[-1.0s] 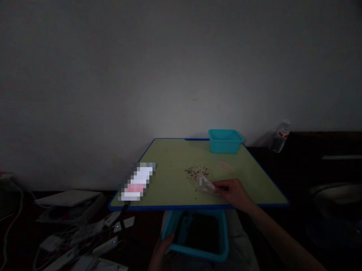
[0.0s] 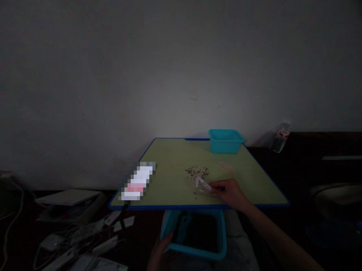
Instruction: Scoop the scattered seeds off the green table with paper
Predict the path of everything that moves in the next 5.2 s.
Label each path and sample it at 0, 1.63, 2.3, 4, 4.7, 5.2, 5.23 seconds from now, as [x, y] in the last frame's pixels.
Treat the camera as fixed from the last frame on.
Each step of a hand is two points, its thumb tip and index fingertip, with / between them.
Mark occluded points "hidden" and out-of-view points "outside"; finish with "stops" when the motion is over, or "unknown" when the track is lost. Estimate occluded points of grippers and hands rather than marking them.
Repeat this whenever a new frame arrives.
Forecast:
small white paper packet: [204, 185] [212, 177] [210, 175] [211, 173] [210, 173] [205, 174] [205, 174]
right hand: [214, 190]/[206, 187] [223, 180]/[216, 177] [221, 179]/[214, 176] [222, 178]/[216, 175] [221, 177]/[214, 174] [216, 178]/[210, 175] [216, 178]/[210, 175]

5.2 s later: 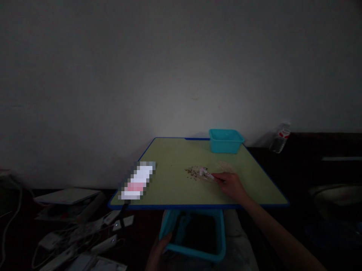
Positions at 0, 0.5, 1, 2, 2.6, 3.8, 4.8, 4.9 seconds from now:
small white paper packet: [206, 174] [208, 175] [205, 177] [200, 176] stops
right hand: [217, 178]/[210, 175] [218, 179]/[211, 176] [216, 180]/[210, 176] [212, 180]/[205, 176] [209, 179]/[203, 175] stops

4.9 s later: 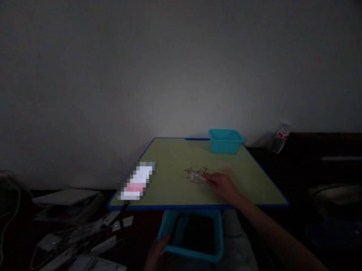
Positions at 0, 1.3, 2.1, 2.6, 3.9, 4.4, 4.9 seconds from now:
small white paper packet: [197, 178] [182, 193] [221, 171] [217, 173] [193, 161] [190, 163] [188, 167]
right hand: [209, 180]/[201, 177] [196, 208]/[188, 198] [233, 182]/[224, 175] [230, 185]/[221, 177] [201, 162]/[197, 159] [199, 163]/[194, 161] [198, 168]/[192, 165]

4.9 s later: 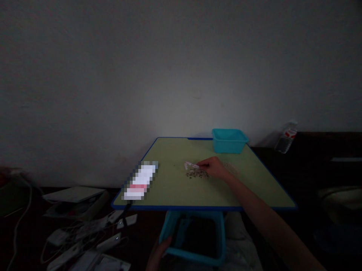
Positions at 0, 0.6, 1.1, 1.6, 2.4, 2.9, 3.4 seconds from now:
right hand: [201, 168]/[196, 165] [201, 171]/[194, 169] [199, 172]/[193, 169] [199, 172]/[193, 170] [199, 174]/[192, 171] [198, 175]/[191, 172] [196, 177]/[191, 173]

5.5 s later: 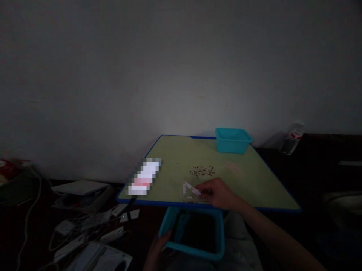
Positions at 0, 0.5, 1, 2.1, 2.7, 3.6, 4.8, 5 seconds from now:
small white paper packet: [191, 190] [196, 184] [210, 163] [206, 167] [206, 168] [205, 171] [205, 168] [207, 164]
left hand: [167, 228]/[169, 225] [167, 228]/[166, 225] [169, 227]/[169, 224] [169, 228]/[170, 226] [169, 230]/[170, 226] [170, 231]/[169, 225] [173, 228]/[172, 220] [173, 227]/[173, 219]
right hand: [203, 197]/[194, 194] [208, 189]/[200, 183] [218, 167]/[214, 164] [216, 170]/[211, 168] [216, 172]/[211, 168] [215, 174]/[210, 171] [215, 170]/[210, 167] [217, 168]/[212, 165]

